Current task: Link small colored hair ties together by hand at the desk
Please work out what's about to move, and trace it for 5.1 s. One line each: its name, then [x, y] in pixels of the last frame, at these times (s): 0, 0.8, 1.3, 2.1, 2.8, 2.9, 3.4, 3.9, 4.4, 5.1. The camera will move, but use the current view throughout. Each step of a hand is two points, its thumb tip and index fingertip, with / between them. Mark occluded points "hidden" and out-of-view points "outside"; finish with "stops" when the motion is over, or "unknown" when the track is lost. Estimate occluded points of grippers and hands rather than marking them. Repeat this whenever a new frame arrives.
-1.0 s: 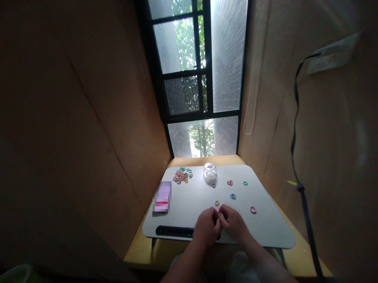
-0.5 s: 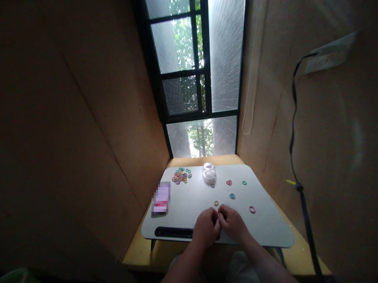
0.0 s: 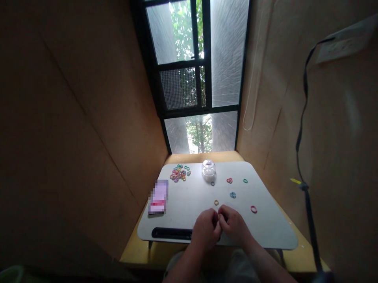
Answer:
left hand: [218, 220]/[216, 222] [217, 217]/[216, 219] [218, 217]/[217, 220] [218, 220]/[216, 222] [216, 220]/[216, 218] [215, 219]/[216, 218] [215, 216]/[215, 217] [215, 212]/[214, 215] [214, 213]/[216, 213] [215, 214]/[218, 214]

